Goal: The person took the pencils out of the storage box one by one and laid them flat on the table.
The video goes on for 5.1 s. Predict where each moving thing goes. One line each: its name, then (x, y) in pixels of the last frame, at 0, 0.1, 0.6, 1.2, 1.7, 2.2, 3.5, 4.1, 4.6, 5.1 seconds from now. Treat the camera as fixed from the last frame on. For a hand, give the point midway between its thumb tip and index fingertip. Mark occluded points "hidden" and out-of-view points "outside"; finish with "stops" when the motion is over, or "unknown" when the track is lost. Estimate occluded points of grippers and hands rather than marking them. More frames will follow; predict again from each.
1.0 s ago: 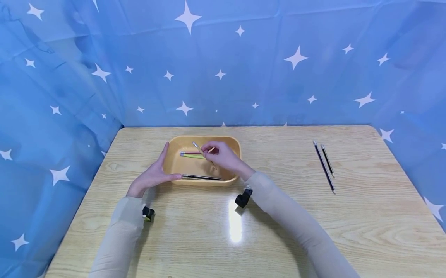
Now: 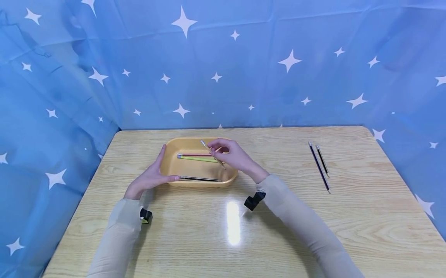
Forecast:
short tan wooden pencil: (213, 153) (214, 152) (221, 151) (231, 150) (242, 151) (254, 151) (292, 156) (311, 154) (322, 155) (328, 156)
right hand: (215, 151) (216, 150) (223, 149) (234, 146) (244, 146) (257, 147) (296, 151) (315, 150) (326, 150) (333, 151)

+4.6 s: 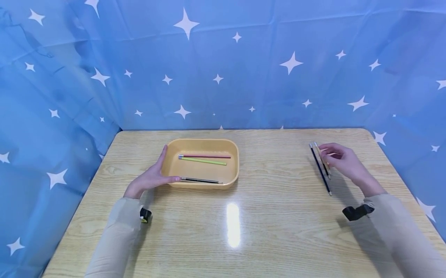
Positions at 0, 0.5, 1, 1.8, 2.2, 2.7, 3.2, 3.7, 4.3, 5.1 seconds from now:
short tan wooden pencil: (323, 158) (329, 158) (330, 160) (331, 162) stops
right hand: (327, 152) (334, 154) (334, 155) (335, 156) (335, 157) (335, 158) (335, 155) (319, 152) (297, 157) (264, 164)

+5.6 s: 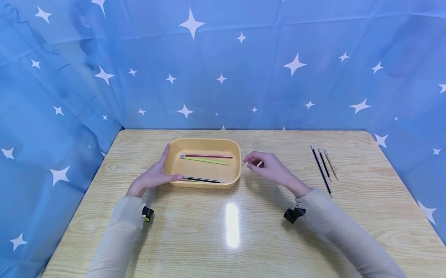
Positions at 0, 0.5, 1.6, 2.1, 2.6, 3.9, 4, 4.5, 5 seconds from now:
black pencil with silver end: (203, 179) (203, 179) (203, 179) (203, 179) (205, 174) (203, 170) (202, 169) (205, 161) (214, 157)
right hand: (252, 164) (235, 162) (209, 180) (207, 181) (208, 177) (205, 170) (205, 168) (207, 159) (216, 153)

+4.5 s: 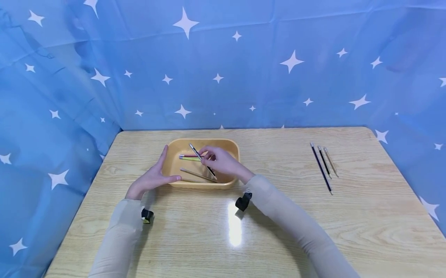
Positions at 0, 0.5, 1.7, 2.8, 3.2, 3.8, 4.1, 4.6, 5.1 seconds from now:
black pencil with silver end: (203, 161) (211, 158) (268, 162) (311, 165) (316, 164) stops
right hand: (205, 159) (213, 154) (271, 157) (315, 160) (320, 159) (321, 162) (319, 162) (319, 161) (315, 157)

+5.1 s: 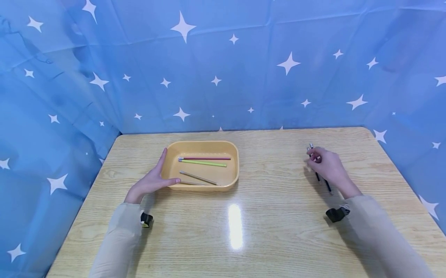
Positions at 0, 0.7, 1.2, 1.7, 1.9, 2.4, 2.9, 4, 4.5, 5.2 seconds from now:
right hand: (313, 157) (283, 160) (265, 158) (242, 156) (232, 159) (218, 167) (208, 170) (198, 178) (199, 176) (197, 168)

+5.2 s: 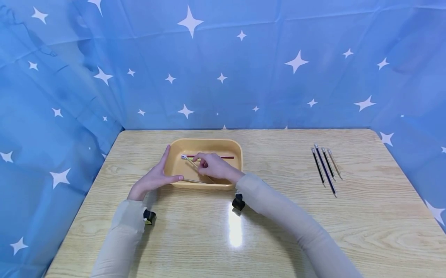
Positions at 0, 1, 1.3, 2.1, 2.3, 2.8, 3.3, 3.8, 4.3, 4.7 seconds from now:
long tan wooden pencil: (201, 170) (212, 156) (221, 151) (262, 155) (273, 159) (297, 163) (313, 165) stops
right hand: (201, 166) (214, 149) (223, 146) (265, 149) (276, 152) (301, 156) (317, 158) (320, 160) stops

